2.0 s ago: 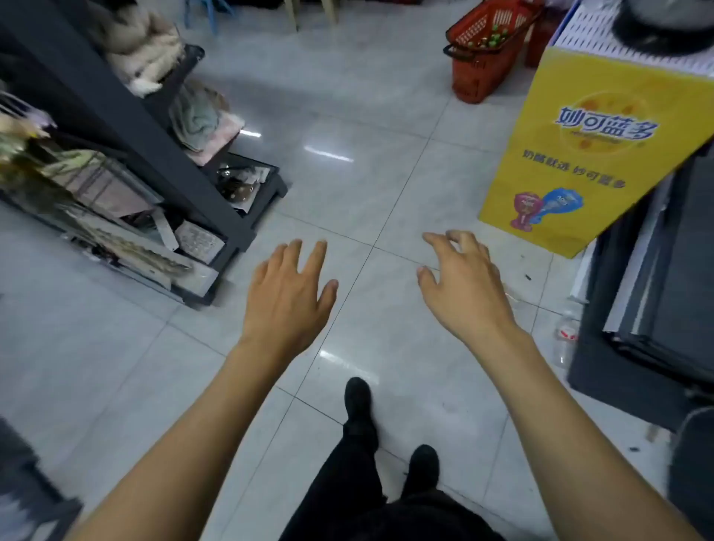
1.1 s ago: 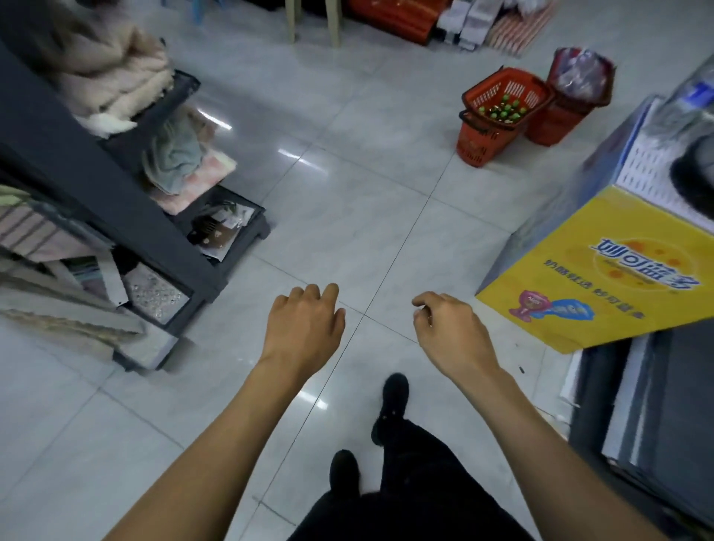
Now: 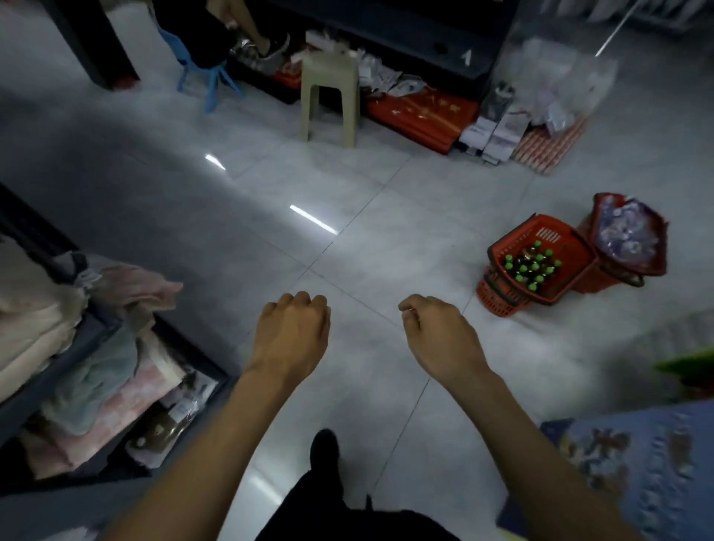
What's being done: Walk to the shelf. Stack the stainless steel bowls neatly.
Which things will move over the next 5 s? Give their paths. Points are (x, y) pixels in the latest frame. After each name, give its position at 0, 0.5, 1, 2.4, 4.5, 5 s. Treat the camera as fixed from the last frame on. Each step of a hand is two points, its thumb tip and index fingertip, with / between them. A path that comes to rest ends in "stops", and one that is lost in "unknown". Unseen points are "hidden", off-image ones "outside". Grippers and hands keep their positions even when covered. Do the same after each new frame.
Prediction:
left hand: (321, 309)/(310, 323) (400, 160)/(389, 168) (391, 69)/(383, 76) outside unknown
right hand: (410, 309)/(402, 307) (459, 167)/(448, 178) (441, 74)/(436, 83) outside outside outside

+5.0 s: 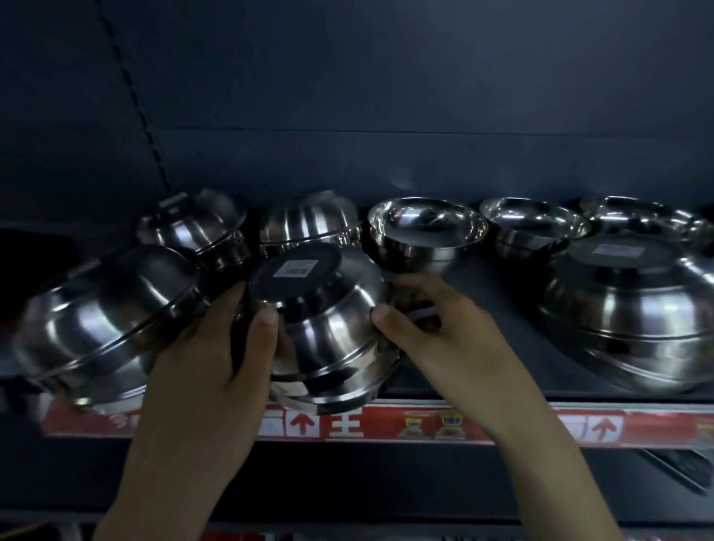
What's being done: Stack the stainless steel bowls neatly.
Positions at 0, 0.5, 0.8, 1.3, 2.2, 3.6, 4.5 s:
stainless steel bowl: (316, 303) (348, 262) (501, 250) (633, 355) (627, 332) (444, 204) (470, 205)
left hand: (270, 308)/(270, 271) (286, 290)/(260, 231) (415, 323)/(348, 223) (518, 411)/(441, 284) (508, 408)/(442, 300) (415, 237)/(417, 211) (305, 262)/(302, 221)
right hand: (374, 308)/(380, 295) (397, 289)/(390, 264) (528, 281)/(507, 235) (535, 384)/(600, 268) (553, 428)/(593, 311) (445, 243)/(470, 204) (402, 292)/(413, 257)

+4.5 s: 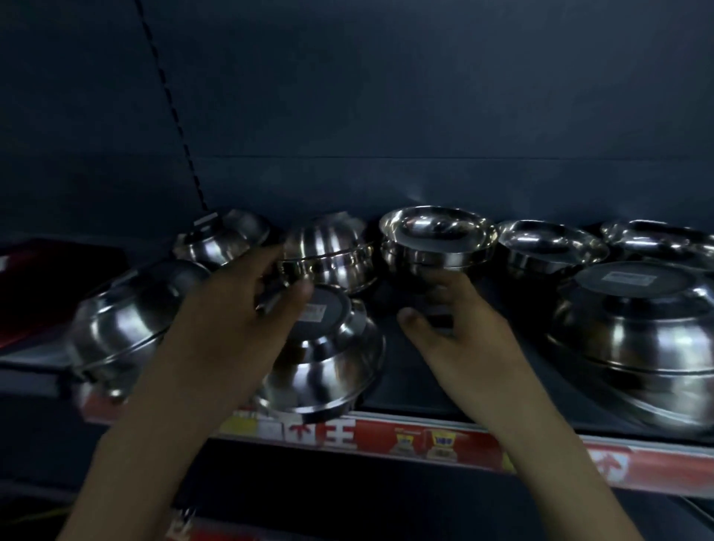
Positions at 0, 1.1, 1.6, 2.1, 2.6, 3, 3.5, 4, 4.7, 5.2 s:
stainless steel bowl: (320, 351) (370, 349) (423, 322) (432, 298) (436, 334) (433, 336) (428, 341) (456, 183) (442, 221) (443, 230)
left hand: (308, 280)/(309, 242) (315, 328)/(336, 338) (366, 336)/(379, 315) (372, 353)/(354, 268) (389, 383)/(362, 318) (386, 390)/(363, 327) (382, 400)/(349, 294) (408, 214)/(385, 152) (412, 225)/(391, 189) (420, 251)/(399, 213)
right hand: (402, 311)/(414, 278) (433, 344)/(431, 351) (480, 336)/(488, 324) (476, 369)/(509, 261) (495, 375)/(516, 294) (496, 388)/(507, 322) (477, 407)/(513, 318) (511, 206)/(545, 171) (468, 234)/(516, 204) (460, 248)/(517, 214)

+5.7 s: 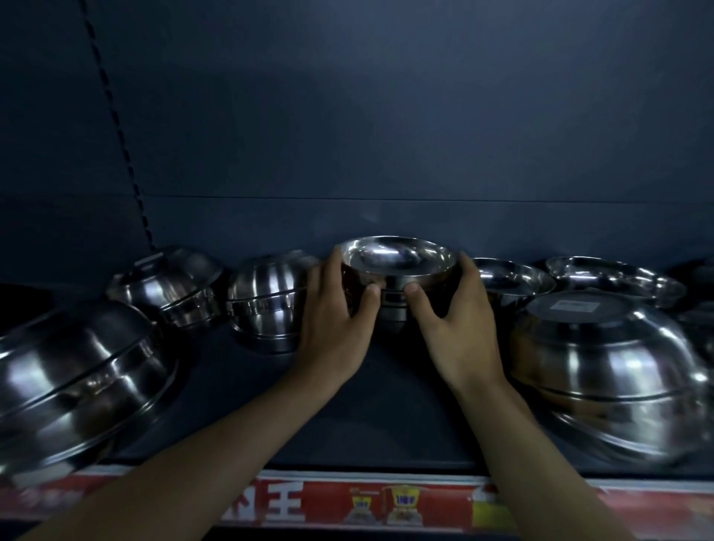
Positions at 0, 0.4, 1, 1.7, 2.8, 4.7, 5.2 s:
stainless steel bowl: (67, 359) (67, 359) (67, 359) (37, 354) (330, 307) (335, 382) (328, 378)
left hand: (371, 285)/(342, 241) (371, 284)/(344, 238) outside outside (276, 350)/(257, 284) (253, 406)/(285, 310) (258, 354)/(276, 286)
right hand: (409, 282)/(457, 245) (408, 283)/(447, 243) (218, 265)/(227, 245) (113, 346)/(127, 334) (400, 340)/(420, 283) (419, 406)/(396, 353) (425, 412)/(412, 318)

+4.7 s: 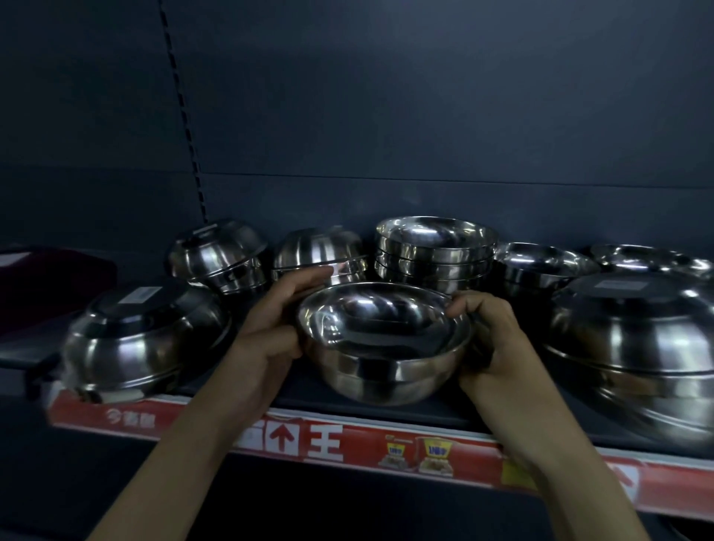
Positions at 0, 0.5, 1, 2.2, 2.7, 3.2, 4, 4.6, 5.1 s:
stainless steel bowl: (383, 338) (380, 332) (430, 177) (442, 226) (442, 223) (431, 225) stops
stainless steel bowl: (145, 337) (145, 337) (145, 337) (145, 337) (145, 337) (145, 337) (142, 335) (254, 293) (376, 282)
left hand: (306, 356)/(333, 278) (308, 315)/(325, 255) (355, 192)/(335, 152) (407, 231)/(387, 202) (419, 238)/(388, 203) (328, 258)/(311, 209) (69, 335)/(99, 328) (193, 281)/(203, 267) (308, 288)/(298, 256)
right hand: (457, 376)/(440, 319) (468, 371)/(456, 288) (519, 169)/(527, 162) (461, 235)/(508, 210) (467, 241)/(506, 212) (401, 227)/(418, 193) (225, 330)/(214, 326) (327, 297)/(315, 285) (442, 303)/(448, 274)

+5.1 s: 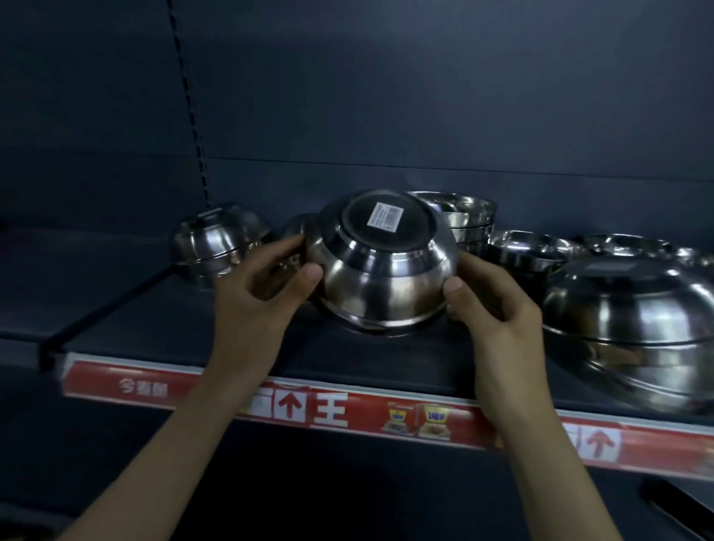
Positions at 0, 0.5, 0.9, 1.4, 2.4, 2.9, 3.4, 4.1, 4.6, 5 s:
stainless steel bowl: (382, 259) (378, 244) (386, 247) (398, 298) (398, 275) (442, 154) (442, 181) (440, 194) (418, 187) (418, 187)
left hand: (317, 264)/(306, 235) (307, 273)/(294, 239) (321, 291)/(309, 237) (342, 337)/(339, 275) (343, 318)/(325, 209) (409, 178)/(376, 131) (423, 193)/(384, 156) (415, 208)/(399, 183) (269, 248)/(263, 216) (272, 261)/(269, 234)
right hand: (443, 281)/(449, 254) (437, 302)/(450, 250) (444, 305)/(456, 242) (466, 324)/(466, 267) (491, 290)/(506, 260) (500, 151)/(515, 136) (471, 192)/(496, 180) (467, 205)/(488, 204) (449, 186)/(456, 163) (335, 235)/(352, 230)

